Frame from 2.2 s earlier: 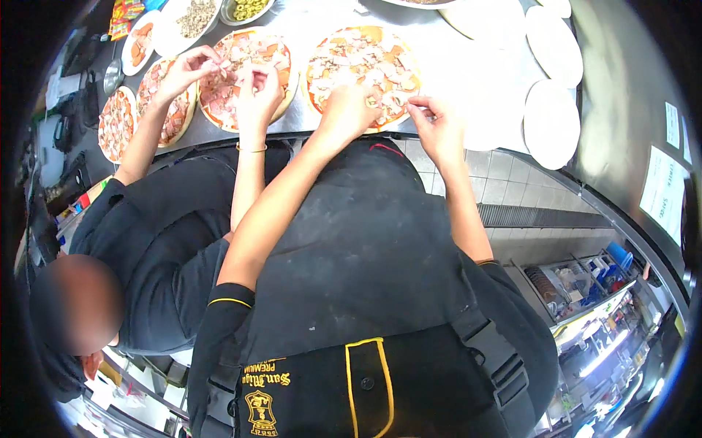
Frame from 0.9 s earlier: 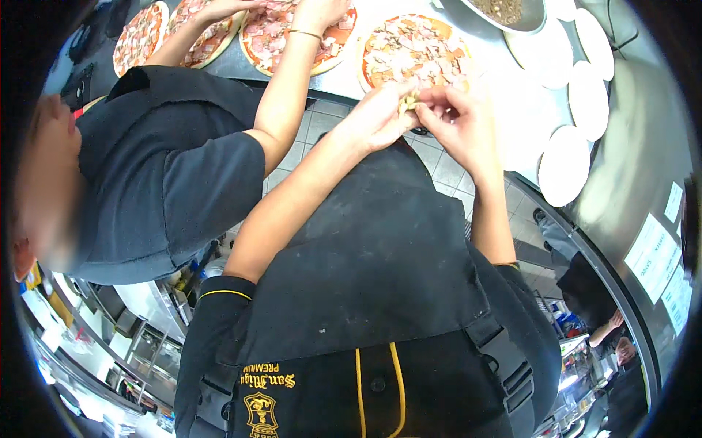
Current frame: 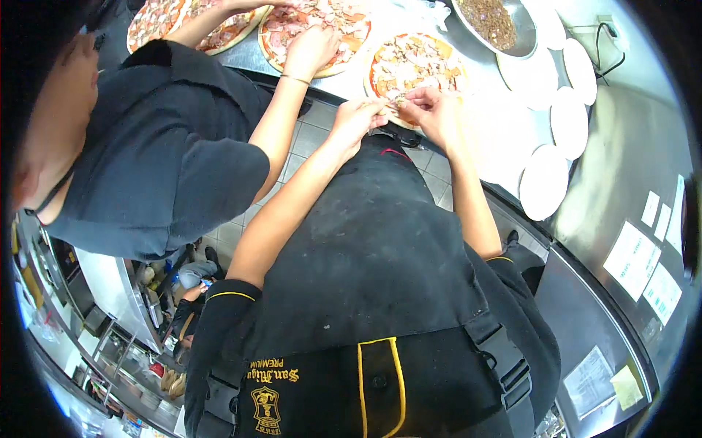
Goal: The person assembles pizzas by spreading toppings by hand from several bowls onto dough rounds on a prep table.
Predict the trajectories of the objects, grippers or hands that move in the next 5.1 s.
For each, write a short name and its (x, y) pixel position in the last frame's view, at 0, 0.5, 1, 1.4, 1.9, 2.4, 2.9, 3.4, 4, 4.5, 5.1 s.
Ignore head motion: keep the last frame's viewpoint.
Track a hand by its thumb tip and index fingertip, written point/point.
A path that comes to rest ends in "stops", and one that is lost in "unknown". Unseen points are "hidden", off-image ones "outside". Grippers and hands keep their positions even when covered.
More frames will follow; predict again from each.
handful of green olive slices: (392, 106) (393, 94) (332, 145) (329, 166) (328, 211) (331, 250) (360, 197) (353, 133) (361, 145) (406, 120) (385, 78)
left hand: (383, 104)/(387, 105) (390, 85)/(389, 81) (337, 114)/(342, 118) (327, 148)/(336, 145) (326, 195)/(332, 190) (329, 238)/(333, 233) (359, 186)/(363, 181) (343, 118)/(354, 117) (357, 133)/(367, 132) (397, 109)/(407, 104) (392, 84)/(394, 81)
right hand: (404, 106)/(407, 100) (400, 90)/(396, 84) (417, 98)/(416, 93) (433, 107)/(431, 103) (405, 160)/(410, 142) (395, 140)/(410, 127) (390, 149)/(420, 127) (365, 136)/(386, 112) (369, 161)/(368, 142) (404, 133)/(408, 125) (417, 100)/(418, 96)

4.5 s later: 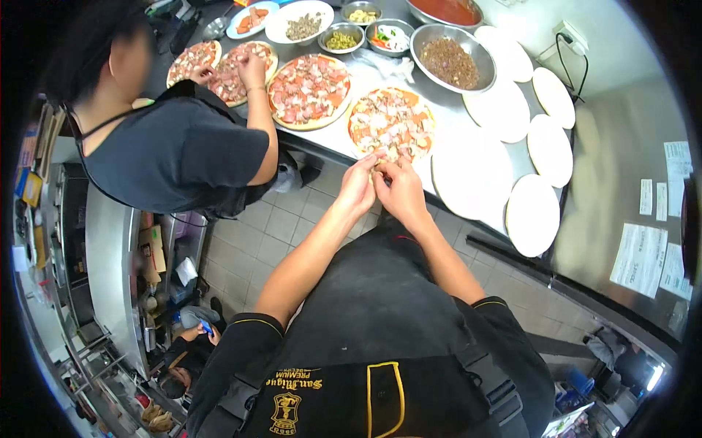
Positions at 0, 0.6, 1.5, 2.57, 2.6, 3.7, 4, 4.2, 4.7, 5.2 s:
handful of green olive slices: (380, 165) (365, 132) (352, 118) (369, 105) (368, 106) (376, 111) (406, 115) (411, 123) (398, 124) (389, 122)
left hand: (372, 156)/(382, 153) (370, 137)/(373, 136) (364, 125)/(364, 121) (371, 97)/(377, 97) (370, 98)/(375, 97) (378, 98)/(386, 99) (407, 111)/(409, 111) (411, 118)/(409, 121) (397, 119)/(403, 117) (394, 132)/(391, 128)
right hand: (377, 176)/(380, 169) (391, 148)/(392, 146) (378, 139)/(380, 136) (395, 110)/(397, 106) (393, 112)/(395, 107) (406, 113)/(409, 108) (413, 115)/(413, 111) (416, 125)/(416, 121) (414, 128)/(417, 125) (410, 147)/(408, 144)

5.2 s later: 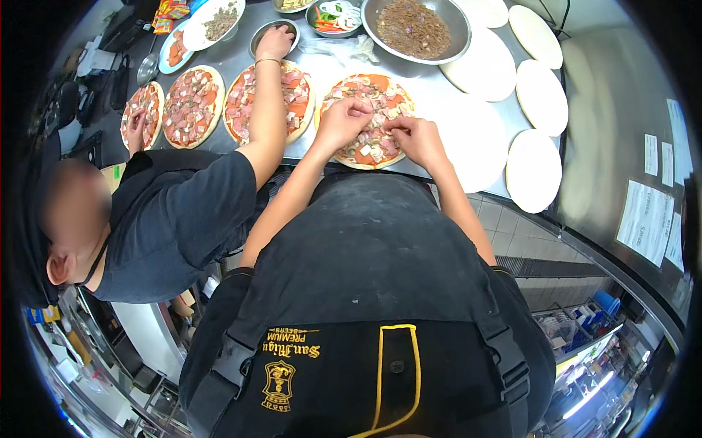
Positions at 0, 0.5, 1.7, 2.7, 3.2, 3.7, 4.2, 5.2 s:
handful of mushroom slices: hidden hidden hidden (298, 5) outside (298, 120) (286, 178) (278, 253)
left hand: (372, 119)/(368, 115) (363, 93)/(369, 89) (333, 96)/(339, 92) (294, 218)/(293, 216) (292, 193)/(293, 190) (293, 105)/(321, 106) (294, 156)/(304, 159) (288, 227)/(297, 237)
right hand: (393, 132)/(390, 127) (383, 118)/(383, 111) (359, 111)/(362, 101) (308, 3)/outside outside (298, 115)/(293, 109) (288, 185)/(277, 171) (279, 259)/(276, 254)

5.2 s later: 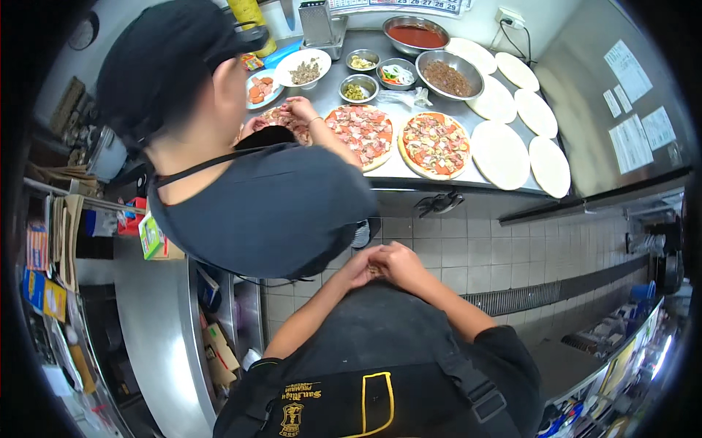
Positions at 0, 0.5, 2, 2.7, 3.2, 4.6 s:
handful of mushroom slices: (374, 268) (349, 311) (235, 251) (281, 199) (307, 154) (290, 149)
left hand: (378, 246)/(387, 254) (360, 299)/(356, 310) (237, 236)/(250, 237) (272, 196)/(284, 194) (300, 149)/(311, 149) (290, 144)/(299, 146)
right hand: (381, 266)/(378, 262) (452, 219)/(455, 199) (229, 256)/(228, 247) (273, 199)/(276, 192) (298, 151)/(306, 145) (290, 147)/(296, 145)

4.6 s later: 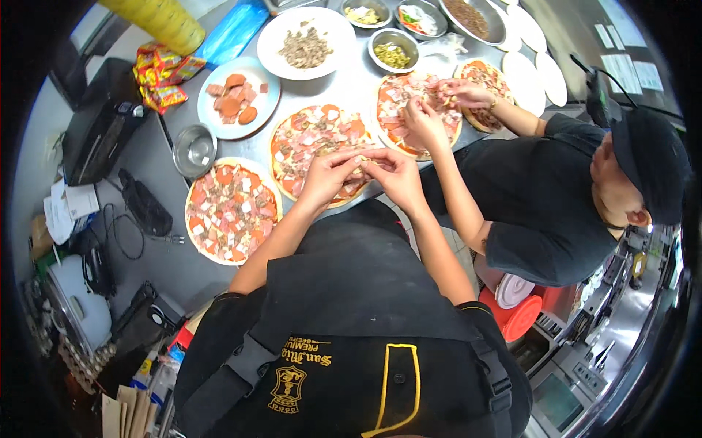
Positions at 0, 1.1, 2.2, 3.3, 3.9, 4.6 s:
handful of mushroom slices: (360, 163) (194, 222) (186, 211) (192, 239) (216, 243) (202, 249)
left hand: (359, 159)/(365, 153) (196, 222)/(194, 216) (193, 203)/(191, 199) (189, 231)/(186, 228) (222, 237)/(216, 233) (203, 235)/(200, 235)
right hand: (364, 163)/(363, 154) (200, 197)/(199, 192) (224, 170)/(234, 169) (217, 174)/(215, 168) (235, 216)/(242, 210) (237, 246)/(234, 244)

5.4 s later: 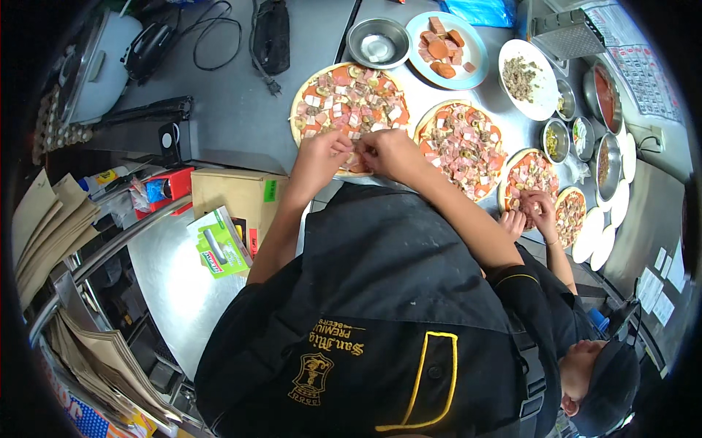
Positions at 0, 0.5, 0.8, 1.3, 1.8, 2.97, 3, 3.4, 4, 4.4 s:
handful of mushroom slices: hidden hidden hidden hidden (559, 99) (376, 143) (373, 145) (371, 109) (297, 127) (300, 123)
left hand: (345, 151)/(346, 143) (350, 132)/(356, 125) (374, 150)/(375, 144) (389, 128)/(391, 121) (368, 119)/(371, 113) (366, 117)/(387, 119) (365, 119)/(384, 120) (358, 116)/(363, 109) (291, 118)/(301, 108) (301, 116)/(305, 109)
right hand: (367, 155)/(368, 151) (391, 147)/(387, 142) (446, 121)/(449, 115) (562, 131)/(562, 130) (544, 93)/(552, 93) (390, 145)/(380, 134) (389, 144)/(380, 132) (369, 114)/(369, 107) (331, 113)/(329, 106) (342, 89)/(340, 81)

